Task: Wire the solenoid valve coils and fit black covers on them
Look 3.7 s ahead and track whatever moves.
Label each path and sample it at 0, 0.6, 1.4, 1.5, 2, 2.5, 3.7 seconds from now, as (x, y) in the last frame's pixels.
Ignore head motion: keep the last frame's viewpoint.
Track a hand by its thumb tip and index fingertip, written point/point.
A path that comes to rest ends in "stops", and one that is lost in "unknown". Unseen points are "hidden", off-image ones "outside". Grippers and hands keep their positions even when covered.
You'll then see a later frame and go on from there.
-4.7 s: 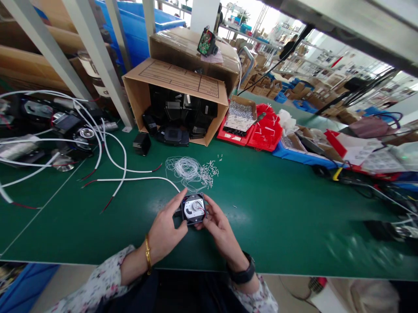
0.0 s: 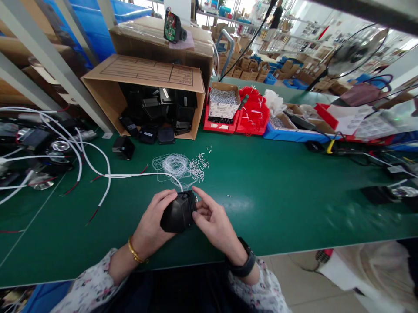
solenoid valve with white cable: (187, 207) (197, 205) (181, 211) (182, 209) (199, 222) (203, 222) (203, 222)
black plastic cover: (174, 216) (188, 211) (178, 226) (180, 227) (187, 232) (195, 233) (195, 233)
left hand: (178, 219)/(177, 196) (191, 219)/(191, 191) (179, 233)/(176, 207) (180, 231)/(173, 204) (186, 239)/(195, 210) (200, 182)/(206, 180) (183, 203)/(182, 196)
right hand: (194, 216)/(192, 189) (206, 218)/(196, 188) (190, 234)/(182, 211) (194, 230)/(181, 214) (231, 204)/(230, 197) (230, 199)/(228, 202) (217, 210)/(211, 214)

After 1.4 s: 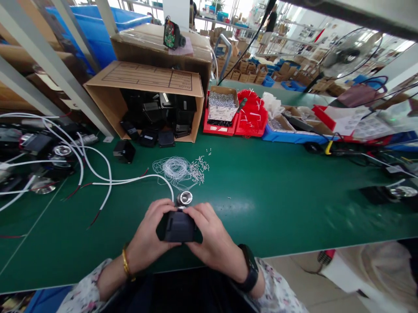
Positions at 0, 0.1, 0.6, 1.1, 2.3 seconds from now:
solenoid valve with white cable: (182, 213) (183, 211) (200, 224) (204, 224) (204, 224)
black plastic cover: (179, 228) (181, 229) (188, 234) (195, 235) (195, 235)
left hand: (180, 235)/(176, 210) (181, 233)/(174, 207) (187, 242)/(195, 212) (201, 184)/(206, 182) (184, 205)/(183, 198)
right hand: (191, 236)/(182, 213) (195, 232)/(182, 217) (232, 206)/(230, 199) (231, 201)/(229, 204) (218, 212)/(212, 216)

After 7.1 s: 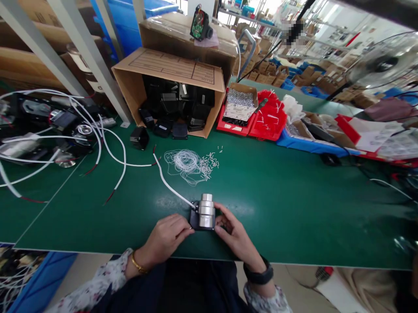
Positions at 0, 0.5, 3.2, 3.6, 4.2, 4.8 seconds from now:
solenoid valve with white cable: (204, 214) (205, 215) hidden hidden (314, 207) (314, 207)
black plastic cover: (195, 223) (195, 225) hidden hidden (298, 206) (298, 206)
solenoid valve with white cable: hidden hidden hidden (154, 202) (157, 198) (161, 197)
right hand: (217, 227)/(215, 205) (212, 235)/(217, 202) unknown

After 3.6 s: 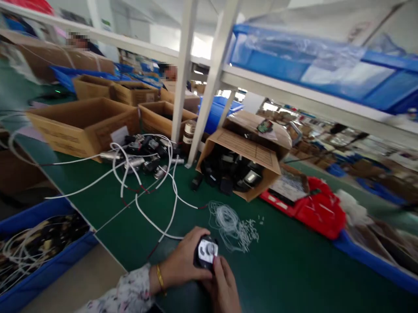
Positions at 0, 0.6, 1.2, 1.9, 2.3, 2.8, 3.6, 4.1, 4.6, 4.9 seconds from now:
solenoid valve with white cable: (206, 253) (210, 249) (209, 249) (209, 247) (214, 251) (244, 271) (241, 271) stops
thin clear sealing ring: hidden hidden (222, 201) (275, 263) (284, 309) (306, 271) (251, 265) (241, 256) (236, 255) (237, 256)
left hand: (211, 284)/(211, 236) (212, 273)/(210, 232) (205, 274)/(206, 231) (210, 263)/(207, 230) (222, 266)/(213, 233) (243, 298)/(243, 252) (245, 304)/(242, 251) (239, 293)/(234, 242) (238, 294)/(232, 256) (237, 297)/(233, 247)
right hand: (218, 265)/(213, 257) (238, 232)/(235, 236) (228, 189)/(228, 192) (289, 255)/(291, 263) outside (319, 286)/(320, 294) (257, 268)/(261, 272) (247, 255)/(243, 249) (241, 249)/(242, 255) (241, 251)/(246, 258)

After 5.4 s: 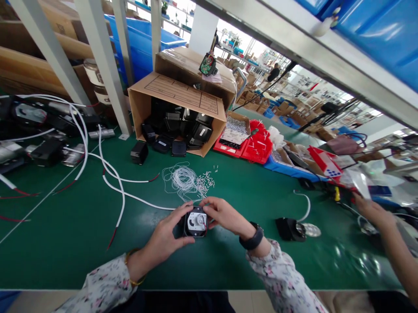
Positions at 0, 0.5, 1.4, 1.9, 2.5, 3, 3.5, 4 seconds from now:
solenoid valve with white cable: (195, 222) (202, 218) (196, 212) (188, 215) (176, 209) (182, 217) (203, 223) (206, 219)
black plastic cover: (178, 149) (178, 149) (178, 149) (175, 148) (202, 215) (200, 216) (188, 235) (189, 239)
left hand: (191, 239)/(192, 209) (190, 208)/(194, 200) (190, 226)/(191, 195) (186, 233)/(190, 196) (196, 240)/(191, 198) (196, 233)/(199, 201) (185, 248)/(189, 220) (184, 247)/(184, 217)
right hand: (203, 207)/(199, 210) (208, 211)/(205, 204) (213, 195)/(210, 184) (178, 155)/(172, 137) (201, 232)/(200, 199) (202, 224)/(198, 216) (199, 247)/(193, 222) (208, 249)/(199, 236)

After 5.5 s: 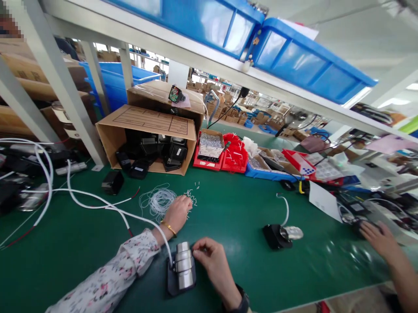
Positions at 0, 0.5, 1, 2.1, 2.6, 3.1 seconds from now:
left hand: (190, 206)/(191, 211) (165, 240)/(163, 239) (165, 251)/(164, 249) unknown
right hand: (193, 251)/(195, 252) (192, 251)/(191, 251) (199, 206)/(199, 206) (287, 235)/(284, 229) (356, 233)/(356, 219) (211, 288)/(213, 265)

